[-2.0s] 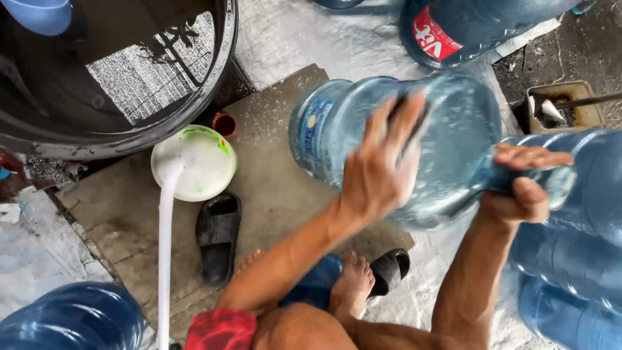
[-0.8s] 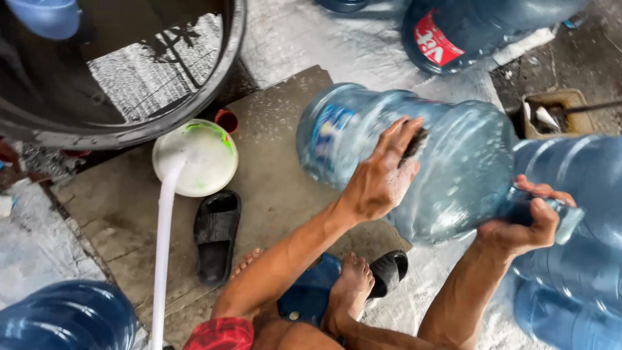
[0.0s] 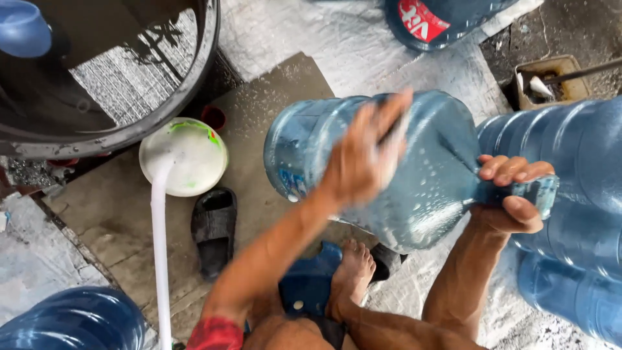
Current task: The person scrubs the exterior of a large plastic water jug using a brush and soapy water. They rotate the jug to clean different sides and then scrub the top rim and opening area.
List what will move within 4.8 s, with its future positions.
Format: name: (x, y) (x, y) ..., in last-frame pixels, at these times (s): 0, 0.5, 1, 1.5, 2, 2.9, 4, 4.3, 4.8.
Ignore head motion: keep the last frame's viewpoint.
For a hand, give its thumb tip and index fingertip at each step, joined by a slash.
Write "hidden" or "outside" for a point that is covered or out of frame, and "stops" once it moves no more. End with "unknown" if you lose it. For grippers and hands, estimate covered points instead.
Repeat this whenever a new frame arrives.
clear water jug with blue label: (389, 165) (381, 166) (355, 152) (350, 156) (372, 145) (359, 144) (430, 117) (426, 125) (432, 120)
small dark scrub brush: (394, 128) (382, 80) (343, 61) (347, 67) (378, 54) (370, 93) (380, 153) (380, 168) (367, 201)
left hand: (399, 138)/(409, 99) (388, 107)/(404, 58) (346, 77)/(353, 44) (328, 50)/(340, 60) (311, 101)/(303, 77) (285, 106)/(278, 73) (433, 104)/(411, 73) (425, 124)/(425, 102) (428, 109)/(435, 89)
right hand: (507, 203)/(517, 182) (474, 187)/(487, 166) (346, 134)/(366, 115) (369, 80)/(333, 43) (385, 64)/(374, 53) (375, 96)/(375, 70) (384, 163)/(395, 142) (388, 174)/(396, 155) (373, 205)/(384, 187)

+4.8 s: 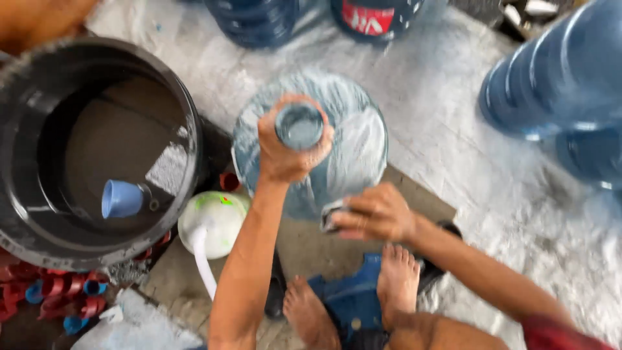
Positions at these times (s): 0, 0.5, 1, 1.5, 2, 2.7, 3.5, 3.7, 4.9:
clear water jug with blue label: (310, 144) (297, 149) (302, 148) (308, 149) (298, 141) (279, 153) (272, 169) (288, 159) (318, 167)
small dark scrub brush: (334, 216) (335, 172) (335, 103) (339, 118) (343, 131) (338, 151) hidden hidden hidden
left hand: (323, 127)/(314, 112) (322, 143)/(316, 110) (324, 155)/(293, 101) (330, 148)/(287, 101) (305, 160)/(262, 104) (315, 205)/(298, 163) (301, 187)/(285, 165) (290, 188)/(270, 155) (330, 157)/(322, 123)
right hand: (345, 217)/(342, 198) (348, 165)/(347, 148) (353, 90)/(359, 91) (318, 89)/(309, 79) (360, 125)/(353, 104) (350, 165)/(350, 135) (268, 144)/(277, 114) (270, 143)/(283, 114) (328, 176)/(347, 151)

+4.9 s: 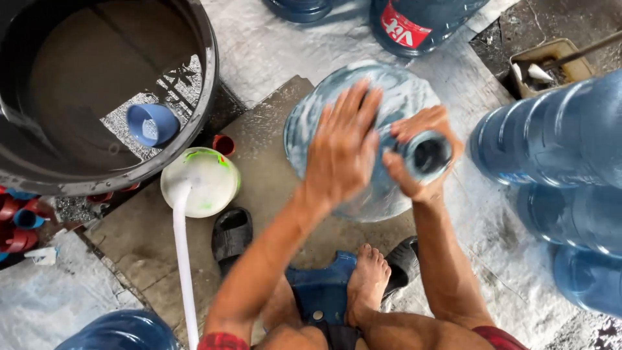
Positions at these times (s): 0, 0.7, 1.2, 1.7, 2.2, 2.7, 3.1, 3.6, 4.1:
clear water jug with blue label: (367, 141) (354, 157) (355, 149) (355, 114) (347, 116) (366, 129) (350, 157) (368, 161) (352, 161)
small dark scrub brush: hidden hidden (350, 67) hidden hidden hidden hidden (337, 196) (302, 188)
left hand: (379, 136)/(386, 100) (416, 138)/(433, 104) (349, 92)/(367, 46) (389, 147)/(396, 105) (379, 188)/(371, 148) (371, 200)/(373, 173) (376, 180)/(369, 141) (342, 204)/(339, 176) (313, 204)/(304, 169)
right hand: (380, 152)/(403, 134) (383, 189)/(403, 173) (402, 181)/(414, 169) (419, 125)/(434, 112) (368, 145)/(393, 101) (425, 124)/(430, 115) (492, 163)/(496, 158) (508, 172)/(504, 172) (457, 150)/(495, 144)

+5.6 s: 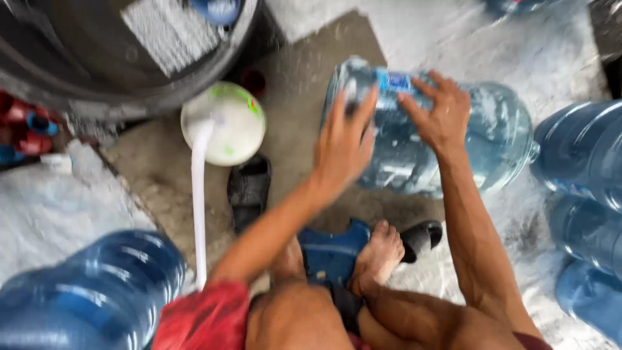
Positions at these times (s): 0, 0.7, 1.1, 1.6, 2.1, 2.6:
clear water jug with blue label: (428, 131) (449, 125) (448, 124) (447, 117) (438, 111) (437, 116)
small dark scrub brush: (352, 109) (365, 128) (376, 49) (364, 55) (345, 129) (336, 153)
left hand: (367, 129)/(373, 98) (364, 139)/(392, 108) (383, 78)/(393, 40) (375, 83)/(385, 44) (363, 136)/(358, 108) (367, 167)/(347, 133)
right hand: (399, 101)/(412, 83) (405, 79)/(416, 67) (405, 78)/(414, 68) (404, 66)/(412, 59) (396, 59)/(402, 53) (395, 67)/(405, 57)

